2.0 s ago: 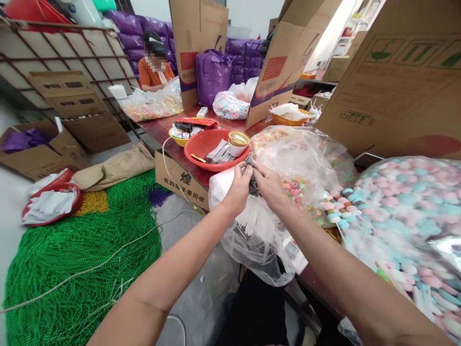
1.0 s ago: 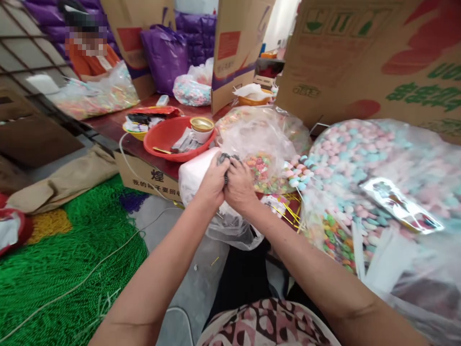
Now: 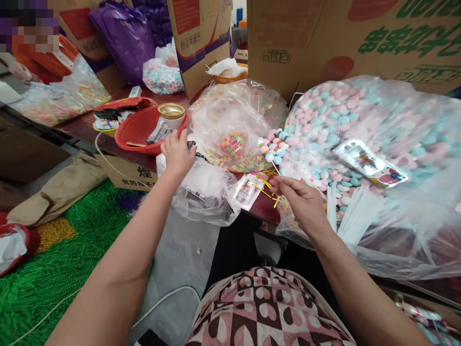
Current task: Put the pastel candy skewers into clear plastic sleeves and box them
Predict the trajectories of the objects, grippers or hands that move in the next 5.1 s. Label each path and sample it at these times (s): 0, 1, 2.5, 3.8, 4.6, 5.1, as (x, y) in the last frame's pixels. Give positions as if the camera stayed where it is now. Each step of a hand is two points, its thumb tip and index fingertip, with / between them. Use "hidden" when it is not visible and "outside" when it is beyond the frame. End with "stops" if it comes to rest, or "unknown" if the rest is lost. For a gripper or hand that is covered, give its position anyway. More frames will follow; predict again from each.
pastel candy skewer: (266, 150) (266, 150) (265, 150) (310, 210) (312, 213) (313, 216)
clear printed plastic sleeve: (247, 190) (256, 184) (250, 185) (270, 204) (274, 205) (275, 207)
left hand: (197, 148)/(192, 132) (255, 192)/(260, 193) (240, 184)/(241, 196) (255, 193)/(253, 202) (260, 197)/(254, 206) (261, 198)/(254, 207)
right hand: (279, 182)/(273, 178) (277, 186)/(273, 185) (276, 172)/(275, 173) (360, 223)/(353, 218) (364, 232)/(357, 227) (360, 235)/(353, 230)

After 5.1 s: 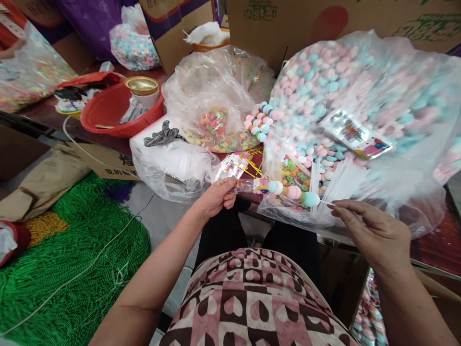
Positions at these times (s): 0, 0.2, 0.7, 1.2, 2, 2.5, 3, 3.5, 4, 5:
pastel candy skewer: (292, 192) (289, 195) (285, 196) (271, 204) (271, 179) (268, 178) (258, 179) (251, 174) (248, 180) (250, 184)
clear printed plastic sleeve: (252, 185) (253, 187) (256, 188) (244, 186) (240, 162) (241, 177) (220, 153) (218, 152) (214, 152) (221, 150)
left hand: (239, 177)/(234, 187) (240, 178)/(237, 188) (246, 177)/(238, 190) (242, 171)/(244, 172) (191, 161)/(246, 125) (234, 203)/(253, 137) (249, 159)/(255, 152) (249, 161)/(259, 162) (234, 155)/(244, 157) (239, 161)/(260, 160)
right hand: (336, 208)/(331, 204) (333, 210)/(327, 206) (325, 213)/(319, 210) (306, 215)/(302, 214) (299, 204)/(295, 202) (290, 206)/(282, 201) (284, 207)/(278, 203) (275, 201)/(268, 201) (271, 207)/(266, 209) (272, 208)/(266, 216)

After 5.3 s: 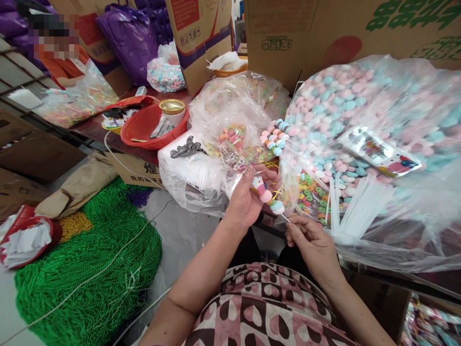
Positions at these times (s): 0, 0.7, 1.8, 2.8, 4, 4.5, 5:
pastel candy skewer: (265, 195) (266, 195) (269, 196) (265, 194) (276, 187) (276, 193) (287, 198)
clear printed plastic sleeve: (241, 166) (237, 167) (255, 178) (254, 178) (278, 178) (280, 181) (295, 191)
left hand: (251, 166)/(262, 167) (255, 171)/(267, 175) (267, 186)/(273, 181) (265, 181)/(273, 183) (281, 200)/(279, 203) (282, 202)/(280, 199) (278, 203)/(278, 216)
right hand: (289, 222)/(289, 220) (290, 221)/(285, 220) (284, 217)/(275, 216) (278, 218)/(273, 210) (286, 200)/(281, 200) (288, 207)/(283, 209) (288, 210)/(284, 213)

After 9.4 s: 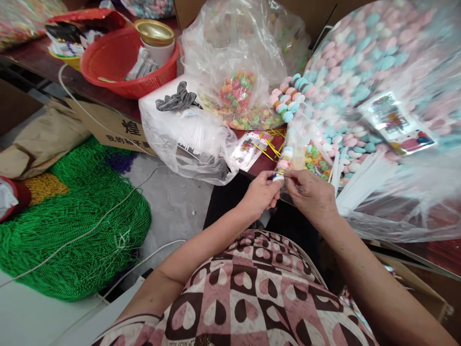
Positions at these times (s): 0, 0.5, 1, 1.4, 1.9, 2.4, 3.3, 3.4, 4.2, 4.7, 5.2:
pastel candy skewer: (283, 164) (285, 165) (288, 166) (292, 169) (287, 168) (287, 167) (286, 160) (285, 160) (288, 164) stops
clear printed plastic sleeve: (287, 150) (292, 152) (294, 154) (298, 159) (293, 156) (293, 156) (291, 148) (291, 148) (295, 154) (294, 155) (291, 155)
left hand: (285, 178)/(282, 177) (283, 178)/(279, 173) (289, 180)/(285, 183) (286, 180)/(286, 176) (286, 181)/(286, 171) (285, 182)/(286, 171) (284, 175)/(283, 172) (284, 175)/(283, 172) (283, 176)/(280, 175) (285, 178)/(283, 171) (282, 176)/(279, 167)
right hand: (289, 177)/(284, 176) (287, 180)/(285, 181) (292, 181)/(290, 183) (291, 186)/(288, 187) (289, 178)/(289, 176) (289, 178)/(288, 180) (287, 178)/(286, 174) (288, 175)/(286, 174) (289, 181)/(286, 182) (293, 177)/(290, 174) (289, 179)/(287, 178)

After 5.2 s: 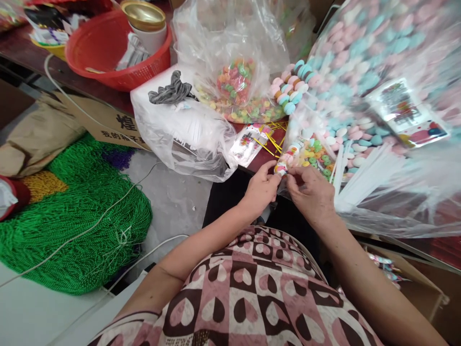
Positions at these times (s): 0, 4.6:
pastel candy skewer: (287, 159) outside
clear printed plastic sleeve: (292, 150) outside
left hand: (282, 172)/(280, 162) (449, 162)/(346, 166)

